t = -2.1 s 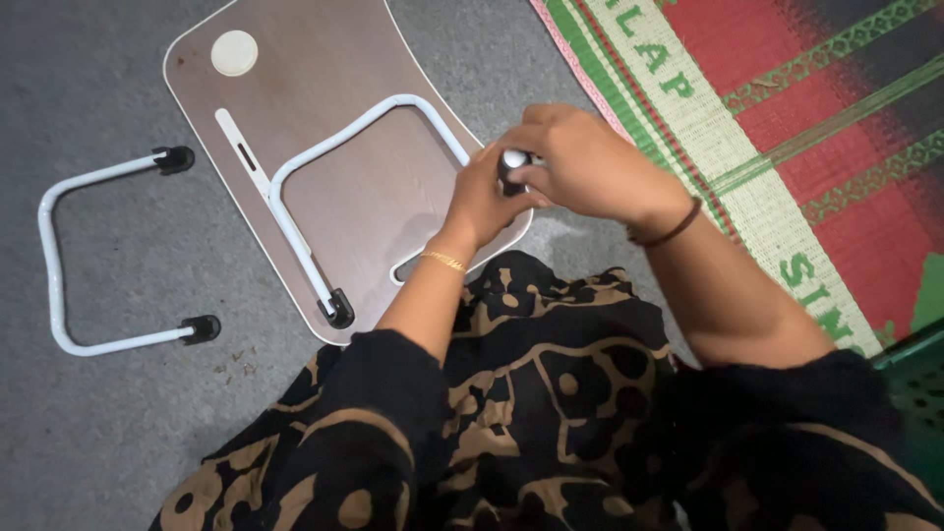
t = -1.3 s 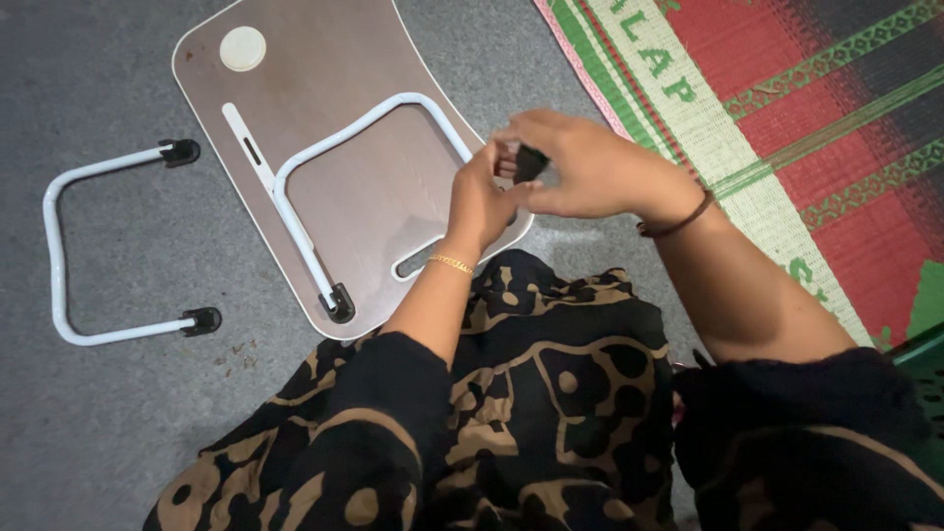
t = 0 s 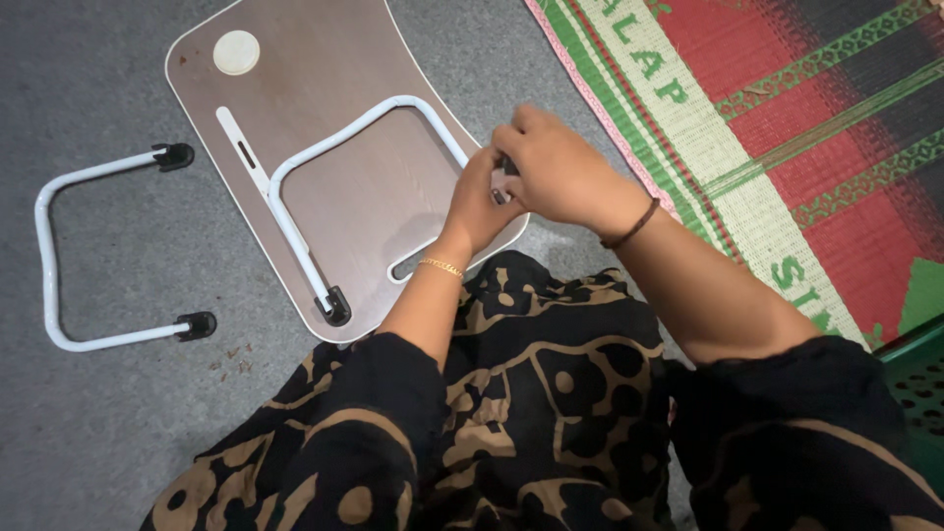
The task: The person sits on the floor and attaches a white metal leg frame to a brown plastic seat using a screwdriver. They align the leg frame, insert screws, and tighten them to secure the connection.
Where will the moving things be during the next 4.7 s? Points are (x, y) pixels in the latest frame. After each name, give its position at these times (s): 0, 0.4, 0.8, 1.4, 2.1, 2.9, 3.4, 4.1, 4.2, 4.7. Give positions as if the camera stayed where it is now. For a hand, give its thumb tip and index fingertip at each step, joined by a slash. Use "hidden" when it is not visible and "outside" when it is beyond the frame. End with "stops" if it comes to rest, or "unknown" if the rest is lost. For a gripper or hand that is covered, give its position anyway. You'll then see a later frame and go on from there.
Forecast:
left hand: (526, 197)/(511, 151) (523, 195)/(514, 161) (526, 193)/(514, 155) (523, 196)/(512, 155) (520, 203)/(512, 172) (527, 193)/(515, 155) (517, 196)/(515, 160) (512, 191)/(498, 150) (518, 194)/(505, 145) (527, 196)/(518, 162)
right hand: (508, 183)/(500, 150) (521, 178)/(493, 151) (507, 194)/(499, 150) (512, 189)/(488, 150) (510, 193)/(488, 149) (520, 177)/(496, 159) (506, 205)/(489, 165) (505, 185)/(499, 153) (512, 167)/(500, 142) (513, 180)/(492, 150)

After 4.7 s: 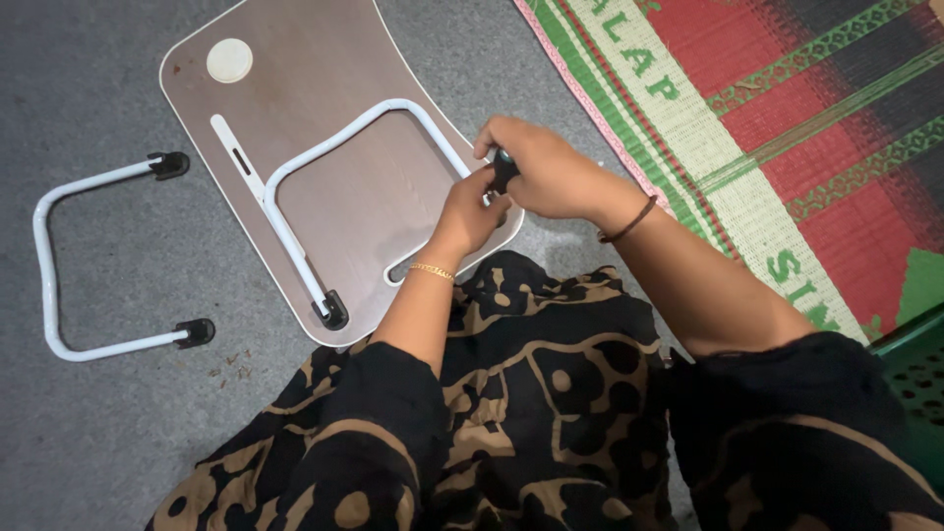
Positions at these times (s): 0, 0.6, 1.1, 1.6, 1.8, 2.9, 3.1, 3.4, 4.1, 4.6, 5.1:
black-handled screwdriver: (503, 171) (494, 164) (499, 168) (531, 150) (508, 163) (486, 195) (482, 199) hidden hidden hidden (475, 170)
left hand: (521, 198)/(511, 164) (516, 201)/(495, 168) (507, 195)/(503, 183) (519, 202)/(516, 162) (505, 205)/(504, 179) (491, 208)/(496, 196) (498, 207)/(500, 200) (492, 214)/(491, 205) (535, 202)/(521, 169) (526, 207)/(527, 206) (514, 188)/(511, 171)
right hand: (504, 183)/(482, 153) (489, 186)/(487, 143) (499, 184)/(478, 152) (518, 162)/(514, 121) (491, 177)/(495, 143) (493, 209)/(525, 191) (503, 217)/(509, 193) (490, 203)/(495, 189) (473, 181)/(486, 178) (511, 218)/(540, 198) (426, 179)/(455, 143)

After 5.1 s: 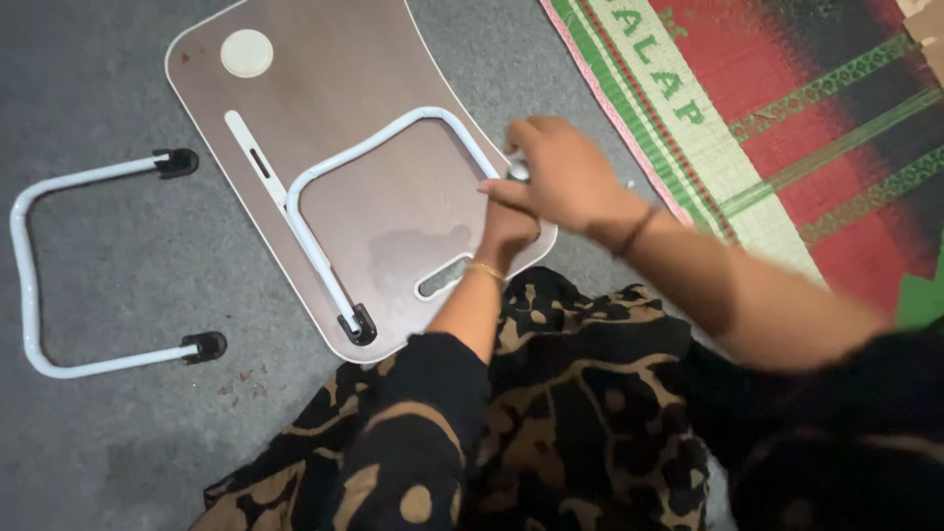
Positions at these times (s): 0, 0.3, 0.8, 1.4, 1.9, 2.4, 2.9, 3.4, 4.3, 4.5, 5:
black-handled screwdriver: (518, 174) (522, 179) (543, 186) (555, 209) (525, 171) (527, 209) (539, 205) (531, 198) (529, 194) (531, 203) (524, 197)
left hand: (548, 192)/(543, 174) (533, 185)/(528, 180) (555, 197)/(550, 180) (561, 221)/(549, 206) (529, 199)/(520, 178) (526, 242)/(523, 230) (545, 226)/(520, 208) (545, 219)/(527, 188) (545, 231)/(523, 177) (535, 223)/(521, 183) (543, 227)/(521, 181)
right hand: (481, 186)/(512, 149) (486, 150)/(509, 183) (514, 185)/(555, 194) (537, 175)/(578, 192) (496, 151)/(511, 173) (501, 231)/(535, 235) (548, 158)/(543, 152) (498, 212)/(543, 160) (542, 203)/(524, 176) (533, 233)/(520, 183) (536, 220)/(518, 183)

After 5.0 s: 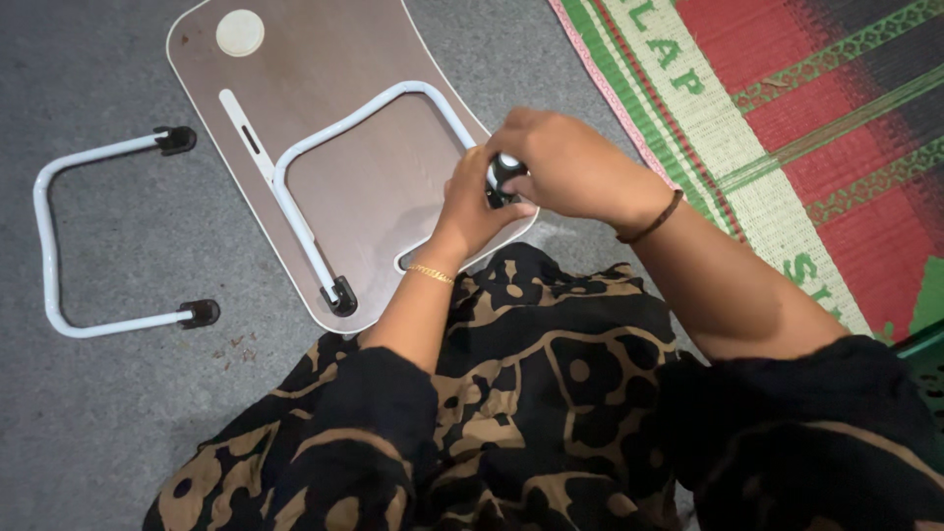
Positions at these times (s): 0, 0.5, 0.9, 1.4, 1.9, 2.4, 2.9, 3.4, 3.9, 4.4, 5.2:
black-handled screwdriver: (504, 173) (501, 185) (501, 186) (500, 180) (502, 186) (498, 185) (509, 172) (507, 159) (500, 133) (491, 139) (492, 140)
left hand: (525, 206)/(505, 158) (519, 201)/(511, 162) (516, 199)/(506, 155) (520, 207)/(509, 164) (516, 205)/(507, 174) (518, 207)/(508, 162) (520, 202)/(510, 177) (516, 198)/(511, 167) (504, 166)/(497, 139) (496, 169)/(493, 142) (493, 172)/(493, 143)
right hand: (512, 193)/(495, 156) (501, 205)/(470, 162) (496, 212)/(475, 163) (505, 192)/(489, 165) (512, 201)/(497, 182) (495, 214)/(482, 165) (505, 190)/(492, 158) (509, 177)/(495, 138) (500, 156)/(484, 114) (487, 160)/(476, 116) (485, 163)/(476, 121)

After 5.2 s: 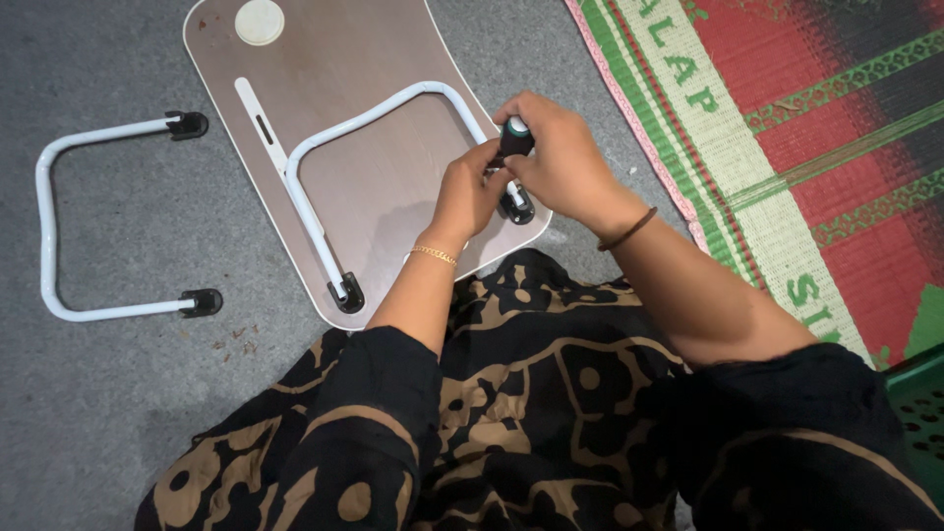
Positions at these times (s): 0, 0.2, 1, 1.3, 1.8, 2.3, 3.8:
left hand: (512, 172)/(513, 143) (509, 174)/(514, 145) (509, 179)/(515, 153) (517, 177)/(512, 150) (519, 183)/(519, 169) (522, 174)/(512, 158) (520, 167)/(523, 145)
right hand: (508, 163)/(503, 119) (502, 161)/(515, 118) (506, 95)/(521, 138) (494, 112)/(524, 144) (487, 139)/(522, 155) (472, 114)/(512, 147) (502, 91)/(521, 116)

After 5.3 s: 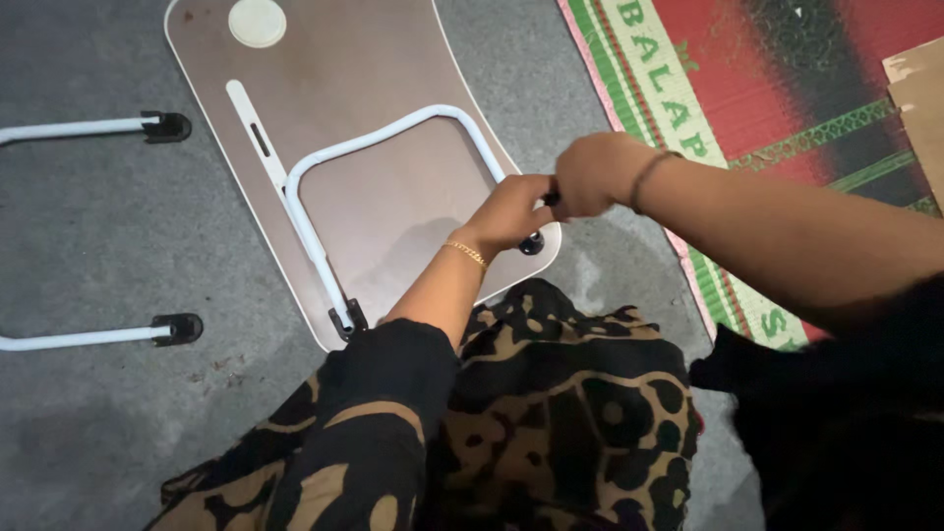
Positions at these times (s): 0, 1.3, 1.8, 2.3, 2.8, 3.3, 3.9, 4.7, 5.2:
black-handled screwdriver: (552, 193) (550, 186) (538, 184) (532, 186) (526, 191) (525, 174) (519, 189) (546, 198) (538, 207)
left hand: (560, 215)/(566, 198) (560, 206)/(552, 174) (548, 201)/(541, 167) (548, 212)/(536, 165) (545, 206)/(530, 167) (543, 214)/(525, 165) (533, 211)/(521, 169) (509, 221)/(508, 190) (501, 231)/(504, 224)
right hand: (551, 222)/(577, 205) (573, 188)/(545, 174) (539, 216)/(529, 160) (535, 179)/(543, 153) (547, 206)/(516, 181) (529, 202)/(541, 159) (545, 211)/(516, 168) (565, 193)/(529, 175) (554, 214)/(520, 191)

